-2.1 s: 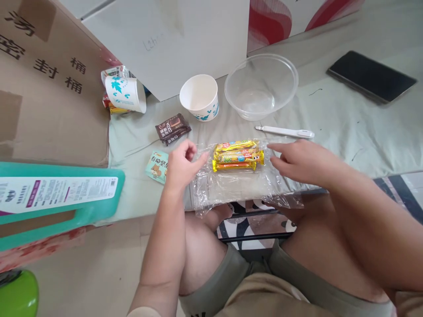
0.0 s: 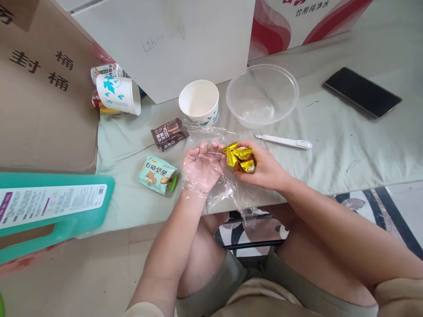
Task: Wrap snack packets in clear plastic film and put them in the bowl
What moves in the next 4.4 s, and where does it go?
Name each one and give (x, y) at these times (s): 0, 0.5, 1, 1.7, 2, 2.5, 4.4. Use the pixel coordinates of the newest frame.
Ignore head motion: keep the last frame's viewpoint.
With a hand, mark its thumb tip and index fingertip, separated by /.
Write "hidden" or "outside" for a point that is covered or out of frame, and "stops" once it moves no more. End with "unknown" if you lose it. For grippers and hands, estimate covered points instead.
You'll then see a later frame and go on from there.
bunch of yellow snack packets: (239, 158) (243, 156) (248, 148) (298, 45) (253, 92) (250, 91) (250, 91)
clear plastic film sheet: (218, 173) (223, 172) (223, 171) (227, 160) (221, 164) (216, 162) (228, 160)
white paper cup with teal leaf print: (119, 94) (119, 94) (119, 94) (119, 94) (119, 94) (112, 98) outside
left hand: (202, 144)/(201, 158) (210, 148)/(211, 153) (207, 145)/(207, 156) (196, 148)/(194, 160) (191, 145)/(190, 159) (190, 146)/(191, 159) (200, 143)/(195, 154)
right hand: (236, 174)/(231, 150) (235, 173)/(237, 152) (233, 167)/(234, 150) (261, 90)/(278, 55) (239, 91)/(255, 73) (135, 122)/(113, 99) (361, 156)/(360, 134)

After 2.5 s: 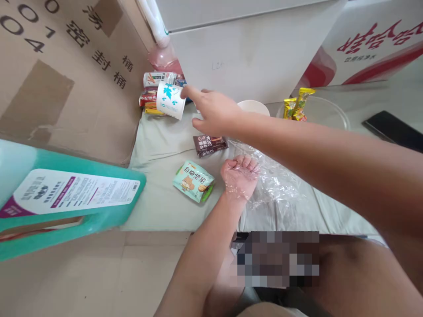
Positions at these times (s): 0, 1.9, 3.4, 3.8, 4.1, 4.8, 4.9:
clear plastic film sheet: (263, 176) (273, 176) (313, 193) (315, 195) (312, 191) (299, 190) (300, 191)
white paper cup with teal leaf print: (171, 100) outside stops
left hand: (237, 156)/(236, 168) (255, 155)/(242, 165) (258, 203)/(259, 203) (268, 189)/(256, 175) (264, 181)/(259, 187) (253, 178)/(251, 175) (253, 180)/(251, 171)
right hand: (193, 126)/(181, 102) outside (381, 227)/(379, 230) (392, 205)/(372, 205) (377, 207)/(367, 201) (350, 203)/(368, 189) (355, 204)/(374, 192)

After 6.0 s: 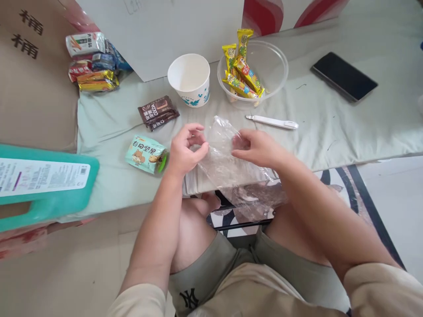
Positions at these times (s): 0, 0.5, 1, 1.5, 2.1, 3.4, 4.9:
clear plastic film sheet: (231, 163) (242, 130) (229, 142) (240, 155) (228, 153) (228, 128) (235, 144)
left hand: (209, 144)/(201, 126) (190, 113)/(216, 124) (213, 132)/(216, 131) (224, 138)/(219, 125) (216, 131)/(213, 130) (220, 135)/(220, 133) (235, 145)/(231, 135)
right hand: (236, 152)/(236, 142) (250, 114)/(259, 117) (246, 138)/(244, 137) (251, 126)/(252, 131) (239, 137)/(242, 126) (241, 133)/(245, 131) (240, 139)/(238, 144)

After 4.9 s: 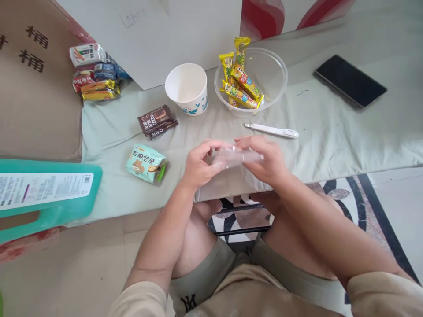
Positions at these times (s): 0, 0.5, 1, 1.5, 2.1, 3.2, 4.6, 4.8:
clear plastic film sheet: (231, 158) (229, 154) (224, 150) (221, 152) (223, 152) (172, 78) hidden hidden
brown cocoa snack packets: (157, 122) (157, 122) (157, 122) (157, 122) (157, 122) hidden (193, 147) (214, 148)
clear plastic film sheet: (157, 122) (157, 122) (157, 122) (157, 122) (157, 122) hidden (193, 147) (214, 148)
white utility knife: (272, 130) (272, 130) (272, 130) (272, 130) (272, 130) (272, 130) (272, 130) (257, 127)
left hand: (230, 160)/(227, 148) (221, 166)/(222, 163) (215, 152)/(212, 138) (215, 154)/(214, 148) (215, 155)/(214, 148) (174, 102)/(169, 94) (181, 143)/(197, 134) (205, 143)/(217, 136)
right hand: (236, 153)/(234, 157) (236, 165)/(232, 167) (229, 151)/(229, 137) (228, 155)/(222, 156) (228, 161)/(223, 153) (231, 145)/(230, 152) (241, 141)/(240, 145) (256, 139)/(255, 133)

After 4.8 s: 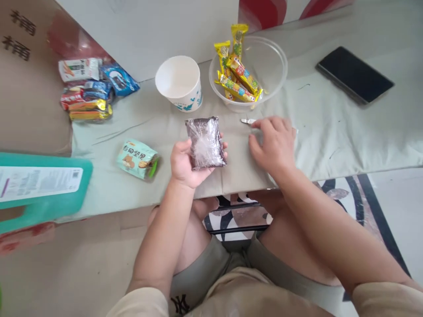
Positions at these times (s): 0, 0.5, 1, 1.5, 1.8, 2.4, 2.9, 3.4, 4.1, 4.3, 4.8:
brown cocoa snack packets: (206, 143) (187, 129) (207, 132) (184, 126) (207, 142) (214, 153) (214, 151) (218, 159) (218, 159) (216, 157) (222, 153)
clear plastic film sheet: (206, 143) (187, 129) (208, 132) (184, 126) (208, 142) (214, 153) (220, 150) (220, 156) (219, 158) (215, 155) (221, 151)
white utility knife: (254, 122) (246, 127) (219, 142) (235, 138) (248, 133) (255, 131) stops
left hand: (197, 137)/(212, 131) (195, 133)/(197, 122) (209, 140)/(209, 124) (189, 128)/(183, 118) (212, 147)/(193, 128) (218, 160)/(214, 140) (210, 161)/(210, 149) (215, 163)/(217, 153) (216, 146)/(216, 148) (195, 131)/(198, 139) (191, 150)/(183, 130)
right hand: (254, 135)/(252, 129) (242, 136)/(242, 135) (216, 145)/(221, 159) (238, 146)/(241, 155) (257, 136)/(251, 135) (228, 157)/(218, 135) (248, 148)/(236, 148) (247, 152)/(227, 147) (244, 153)/(227, 147) (245, 152)/(227, 147) (252, 148)/(246, 132)

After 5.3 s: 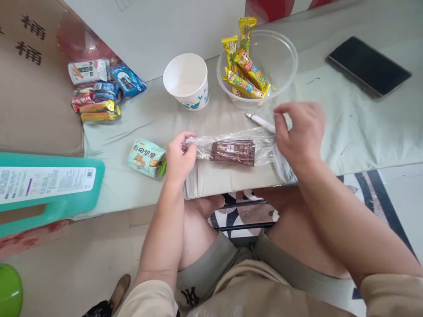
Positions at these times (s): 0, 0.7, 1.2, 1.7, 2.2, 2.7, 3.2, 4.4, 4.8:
clear plastic film sheet: (233, 149) (219, 152) (224, 154) (237, 157) (232, 164) (234, 164) (228, 169) (231, 165) (224, 162)
left hand: (191, 148)/(195, 137) (183, 130)/(184, 134) (185, 124)/(184, 131) (202, 138)/(189, 128) (193, 131)/(181, 121) (193, 128)/(183, 122) (202, 148)/(194, 136) (187, 165)/(190, 155) (194, 182)/(175, 157)
right hand: (277, 116)/(272, 115) (254, 149)/(242, 145) (265, 175)/(247, 183) (232, 187)/(230, 186) (225, 214)/(227, 216) (217, 220)/(220, 221) (239, 175)/(232, 178) (234, 219)/(233, 224) (219, 208)/(220, 208)

